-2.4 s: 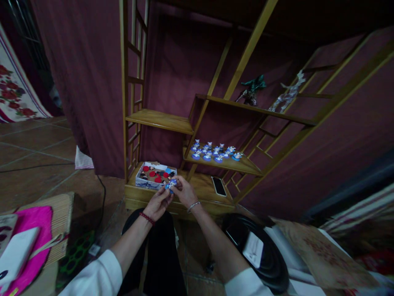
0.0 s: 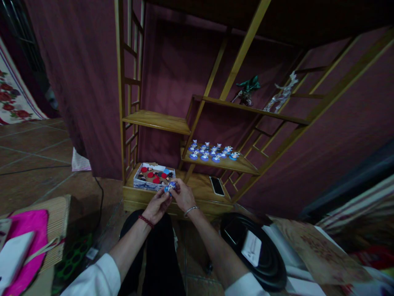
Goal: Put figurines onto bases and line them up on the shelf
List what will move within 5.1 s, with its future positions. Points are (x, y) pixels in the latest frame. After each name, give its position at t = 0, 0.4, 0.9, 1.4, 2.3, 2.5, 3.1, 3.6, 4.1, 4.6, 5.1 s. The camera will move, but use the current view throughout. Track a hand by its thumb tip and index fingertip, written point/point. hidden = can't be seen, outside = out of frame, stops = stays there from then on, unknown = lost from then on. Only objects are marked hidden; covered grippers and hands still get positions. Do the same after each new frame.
small white and purple figurine: (172, 186) (173, 185) (172, 186) (172, 187) (173, 186) (173, 186) (172, 186) (177, 188) (183, 191) (189, 195) (192, 194)
round blue figurine base: (168, 190) (168, 190) (168, 190) (169, 191) (169, 191) (169, 191) (170, 191) (176, 191) (182, 195) (188, 199) (191, 198)
left hand: (169, 194)/(167, 188) (169, 194)/(167, 188) (168, 194)/(166, 188) (168, 193)/(167, 189) (169, 193)/(168, 189) (169, 194)/(168, 189) (169, 193)/(168, 188) (174, 193)/(173, 189) (180, 197)/(180, 193) (186, 200)/(186, 196) (189, 200)/(189, 195)
right hand: (171, 190)/(170, 184) (171, 190)/(170, 183) (171, 191)/(169, 183) (172, 191)/(169, 185) (173, 190)/(170, 185) (173, 190)/(171, 184) (174, 192)/(172, 180) (176, 194)/(177, 186) (181, 198)/(181, 193) (187, 202)/(187, 195) (190, 201)/(191, 194)

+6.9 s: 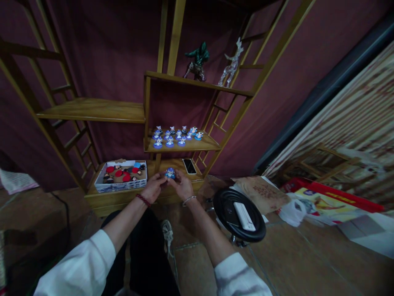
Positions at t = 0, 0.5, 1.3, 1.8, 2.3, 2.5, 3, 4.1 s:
small white and purple figurine: (170, 173) (177, 167) (190, 158) (197, 154) (202, 147) (203, 144) (202, 143) (196, 141)
round blue figurine base: (170, 176) (177, 170) (189, 161) (196, 157) (201, 150) (202, 147) (201, 145) (196, 143)
left hand: (168, 178)/(167, 173) (175, 172)/(173, 168) (186, 166)/(188, 161) (193, 163)/(195, 156) (199, 157)/(199, 149) (201, 155)/(202, 147) (201, 153)/(202, 145) (201, 152)/(195, 143)
right hand: (168, 179)/(171, 171) (176, 174)/(178, 166) (189, 165)/(191, 157) (195, 159)/(197, 152) (200, 153)/(201, 145) (201, 150)/(202, 143) (200, 148)/(201, 140) (196, 145)/(197, 139)

